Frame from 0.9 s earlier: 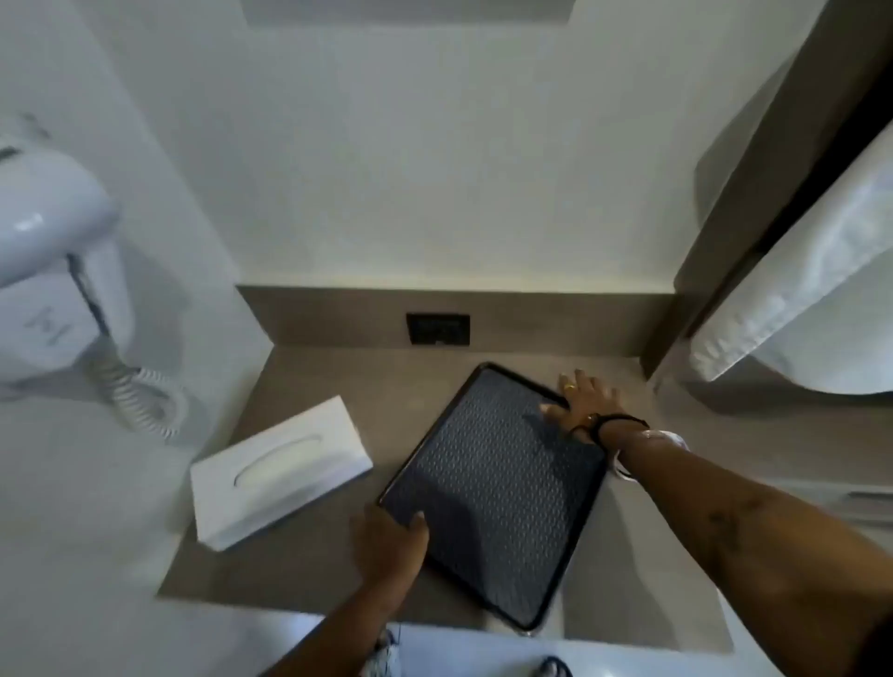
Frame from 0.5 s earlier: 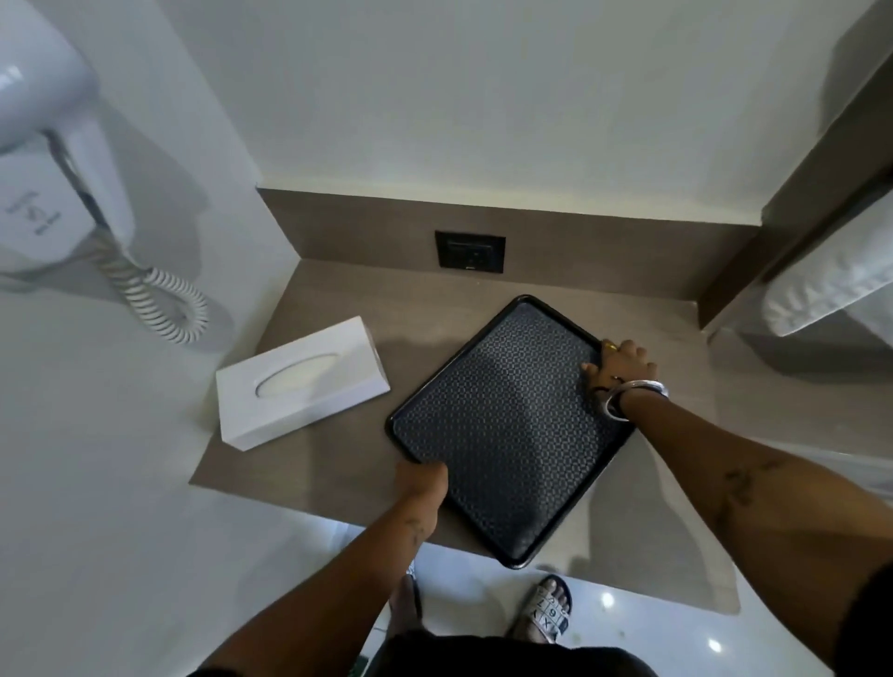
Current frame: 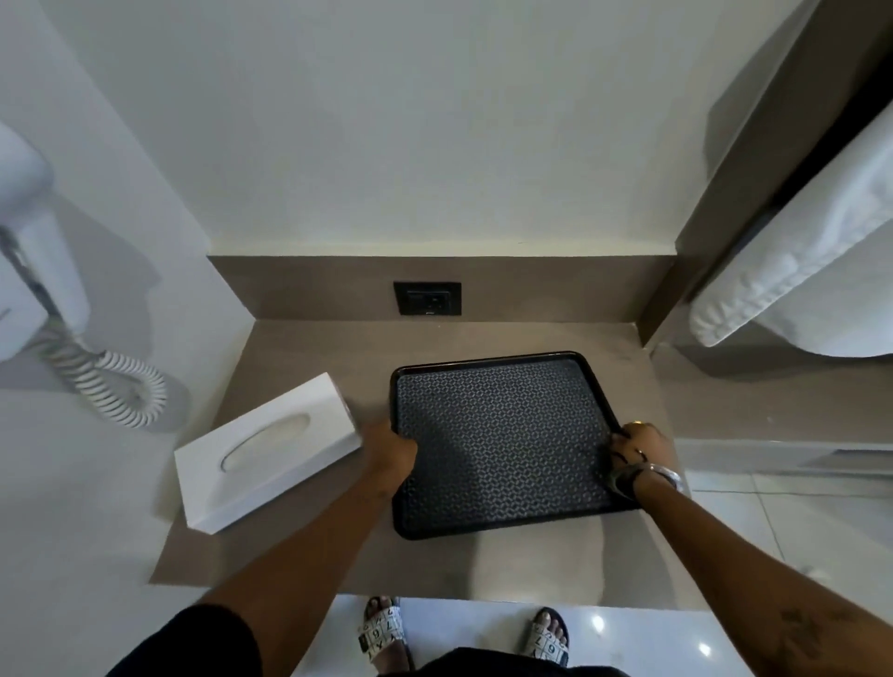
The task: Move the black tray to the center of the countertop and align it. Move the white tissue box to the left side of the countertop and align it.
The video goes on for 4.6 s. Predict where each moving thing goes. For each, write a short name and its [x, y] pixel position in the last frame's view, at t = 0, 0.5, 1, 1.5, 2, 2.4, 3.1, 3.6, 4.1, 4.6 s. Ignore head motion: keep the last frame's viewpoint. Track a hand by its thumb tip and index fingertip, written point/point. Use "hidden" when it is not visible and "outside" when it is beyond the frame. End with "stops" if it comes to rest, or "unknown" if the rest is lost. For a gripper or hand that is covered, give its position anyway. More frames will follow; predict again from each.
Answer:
black rectangular tray: [502, 441] [489, 457] [490, 454] [490, 451] [489, 413] [489, 391] stops
white tissue box: [266, 449] [266, 449] [266, 449] [266, 449] [266, 449] [266, 449] [266, 449] [268, 443] [279, 446] [275, 395]
left hand: [407, 437]/[416, 444] [394, 457]/[392, 449] [437, 477]/[411, 450] [477, 526]/[448, 470] [478, 481]/[451, 427] [476, 455]/[451, 405] [471, 440]/[446, 399] [350, 434]/[323, 390] [279, 494]/[261, 402] [304, 410]/[237, 372]
right hand: [614, 442]/[619, 454] [599, 474]/[597, 486] [589, 478]/[628, 472] [491, 530]/[519, 486] [495, 473]/[522, 439] [496, 448]/[523, 415] [495, 435]/[525, 401] [395, 559]/[395, 498] [359, 565]/[370, 499] [358, 563]/[370, 499]

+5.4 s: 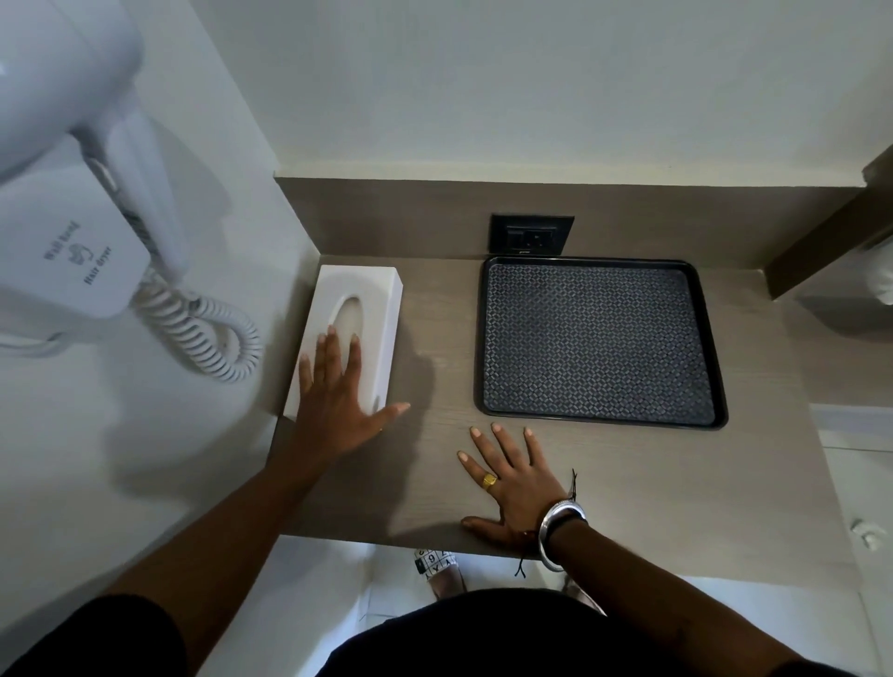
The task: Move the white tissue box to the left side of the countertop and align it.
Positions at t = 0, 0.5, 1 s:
white tissue box: [345, 341] [333, 309] [331, 303]
left hand: [403, 406]/[354, 341] [386, 368]/[343, 308] [380, 360]/[338, 306]

